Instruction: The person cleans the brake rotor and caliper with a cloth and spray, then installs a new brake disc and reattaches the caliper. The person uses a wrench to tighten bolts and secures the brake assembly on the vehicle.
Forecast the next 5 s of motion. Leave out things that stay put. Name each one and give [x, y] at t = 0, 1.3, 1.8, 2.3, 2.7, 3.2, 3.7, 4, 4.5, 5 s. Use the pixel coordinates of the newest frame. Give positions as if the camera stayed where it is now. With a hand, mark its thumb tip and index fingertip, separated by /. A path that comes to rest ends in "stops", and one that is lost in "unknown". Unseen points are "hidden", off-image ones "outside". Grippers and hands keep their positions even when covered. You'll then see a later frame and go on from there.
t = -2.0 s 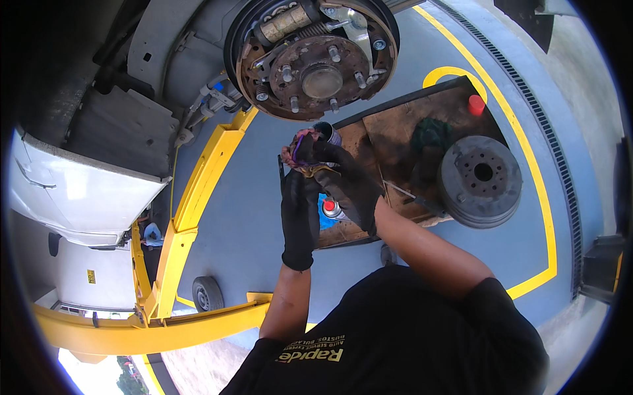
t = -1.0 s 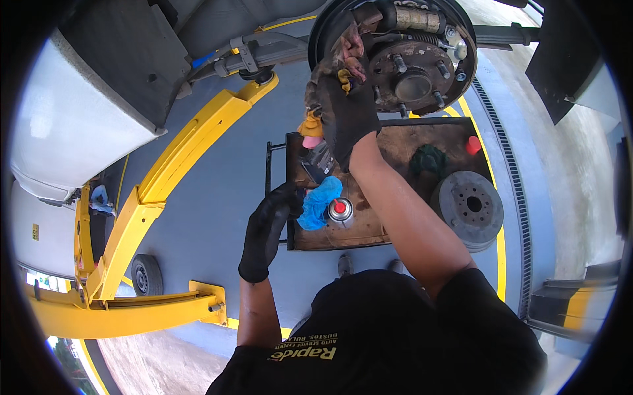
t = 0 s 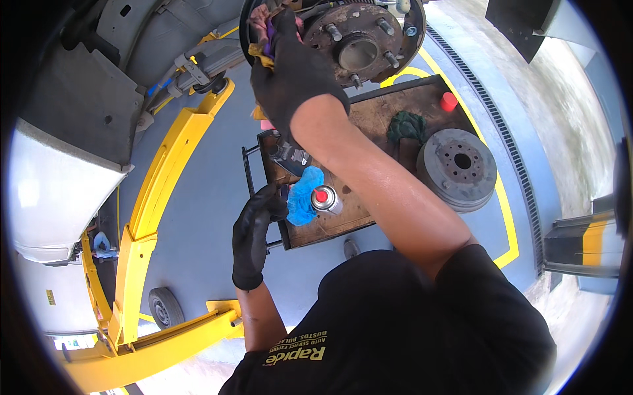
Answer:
dirty multicolored rag: [263, 44] [380, 226] [377, 189] [362, 197] stops
gray brake drum: [458, 168] [458, 168] [458, 168] [455, 173] [451, 174] [457, 169] [474, 150] [447, 101] [352, 36] [342, 31]
left hand: [264, 213]/[271, 189] [381, 214]/[380, 203] [389, 188]/[379, 169] [411, 163]/[411, 172] [401, 160]/[403, 168] [425, 157]/[420, 161] [440, 175]/[413, 148] [320, 181]/[306, 151] [266, 131]/[262, 104] [333, 112]/[286, 119]
right hand: [260, 66]/[283, 21] [475, 208]/[469, 213] [502, 167]/[492, 180] [490, 157]/[489, 162] [488, 168]/[487, 173] [484, 157]/[484, 171] [507, 162]/[507, 149] [528, 106]/[509, 84] outside [438, 3]/outside

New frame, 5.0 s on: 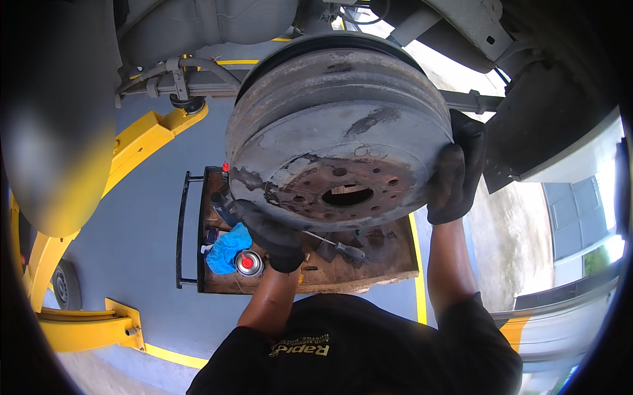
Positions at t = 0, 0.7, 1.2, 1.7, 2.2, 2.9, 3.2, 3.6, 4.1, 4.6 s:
gray brake drum: [338, 140] [344, 114] [360, 118] [380, 132] [352, 122] [332, 140] [332, 140] [332, 140] [348, 131] [368, 174]
black rolling tool cart: [312, 247] [312, 247] [312, 247] [312, 247] [312, 247] [312, 247] [291, 233] [299, 232] stops
left hand: [290, 201]/[243, 193] [290, 184]/[253, 178] [239, 174]/[243, 156] [174, 140]/[192, 6] [257, 157]/[229, 141] [185, 173]/[190, 143] [182, 282]/[179, 284] [181, 295]/[169, 291] [245, 177]/[237, 145] [476, 259]/[493, 231]
right hand: [441, 148]/[447, 120] [423, 128]/[454, 92] [386, 110]/[431, 51] [335, 220]/[344, 198] [378, 110]/[417, 53] [253, 225]/[256, 194] [256, 277]/[247, 255] [281, 289]/[279, 272] [402, 90]/[425, 46] [266, 309]/[258, 292]

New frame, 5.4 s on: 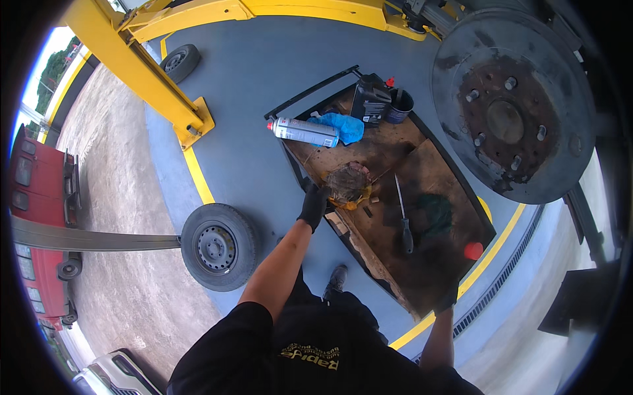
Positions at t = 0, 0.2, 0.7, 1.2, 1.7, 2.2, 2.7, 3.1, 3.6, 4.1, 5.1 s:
black rolling tool cart: [391, 197] [390, 193] [394, 202] [403, 214] [380, 146] [313, 58] [313, 58] [313, 58] [313, 58] [313, 58] hidden
left hand: [329, 187]/[330, 184] [323, 186]/[324, 186] [326, 176]/[321, 172] [299, 353]/[300, 356] outside outside outside outside outside [267, 384]/[271, 382] [140, 295]/[146, 294]
right hand: [453, 271]/[446, 264] [448, 271]/[444, 263] [451, 268]/[440, 258] [439, 261]/[431, 248] [418, 211]/[407, 198] [360, 223]/[358, 219] [331, 333]/[335, 331] [299, 357]/[306, 357] [357, 334]/[362, 333] [333, 301]/[335, 298] [217, 265]/[222, 260]

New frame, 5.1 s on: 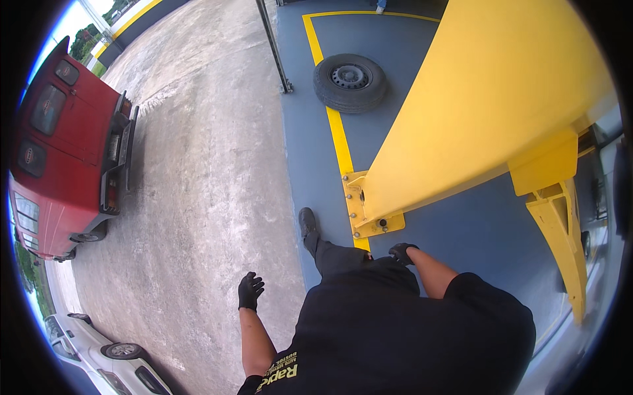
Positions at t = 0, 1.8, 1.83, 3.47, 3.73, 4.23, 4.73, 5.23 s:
black rolling tool cart: hidden [483, 83] [482, 84] [500, 64] [499, 65] [506, 74] stops
long gray-handled screwdriver: [479, 91] [479, 91] [479, 91] [479, 91] [479, 91] [477, 81] [514, 101] [521, 103]
left hand: [250, 274]/[255, 273] [430, 31]/[430, 33] [432, 33]/[432, 35] [434, 29]/[433, 30] [433, 28]/[432, 29] [419, 45]/[415, 48] [438, 56]/[435, 60] [484, 42]/[483, 45]
right hand: [388, 259]/[387, 255] [492, 94]/[488, 98] [492, 95]/[488, 98] [493, 118]/[493, 123] [492, 118]/[491, 122] [479, 82]/[484, 87] [509, 101]/[508, 105] [510, 103]/[513, 105]

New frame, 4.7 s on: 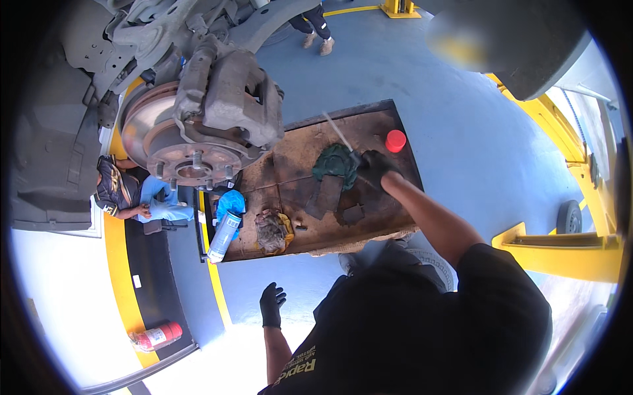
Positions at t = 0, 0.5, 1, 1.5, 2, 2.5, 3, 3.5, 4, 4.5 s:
long gray-handled screwdriver: [351, 149] [350, 123] [346, 120] stops
gray brake caliper: [240, 97] [240, 97] [240, 97] [240, 97] [224, 115] [240, 99] [285, 73] [290, 62] [291, 60] [290, 76]
left hand: [273, 287]/[276, 283] [263, 282]/[267, 276] [279, 314]/[268, 295] [241, 312]/[241, 291] [243, 129]/[247, 81] [257, 111]/[260, 74] [270, 103]/[265, 75] [264, 85]/[261, 77] [267, 89]/[260, 68] [255, 100]/[245, 85]
right hand: [357, 170]/[361, 166] [349, 151]/[350, 140] [379, 177]/[382, 164] [321, 105]/[317, 104] [255, 68]/[258, 91] [265, 83]/[252, 83] [270, 89]/[259, 80] [283, 83]/[270, 70] [285, 82]/[271, 66] [281, 95]/[265, 78]

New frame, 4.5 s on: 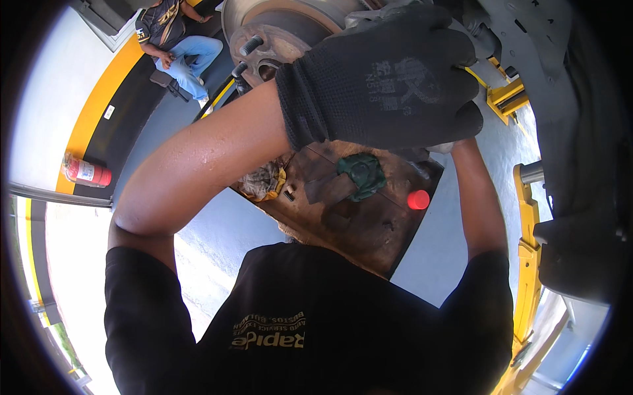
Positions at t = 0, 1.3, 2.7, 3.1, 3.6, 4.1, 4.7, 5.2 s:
gray brake caliper: [425, 94] [457, 157] [458, 117] [455, 117] [418, 101] [378, 78] [367, 63] [367, 63]
caliper slide pin bolt: hidden hidden hidden hidden hidden [418, 76] [417, 181] [422, 222]
left hand: [446, 118]/[454, 98] [429, 119]/[462, 93] [426, 124]/[430, 101] [426, 126]/[430, 104] [422, 90]/[420, 75] [401, 81]/[407, 77] [370, 176]/[373, 158] [358, 165]/[365, 159]
right hand: [404, 98]/[403, 69] [400, 97]/[397, 59] [435, 98]/[439, 72] [437, 98]/[437, 75] [437, 62]/[428, 36] [427, 89]/[422, 78] [431, 186]/[429, 179] [435, 231]/[435, 223]

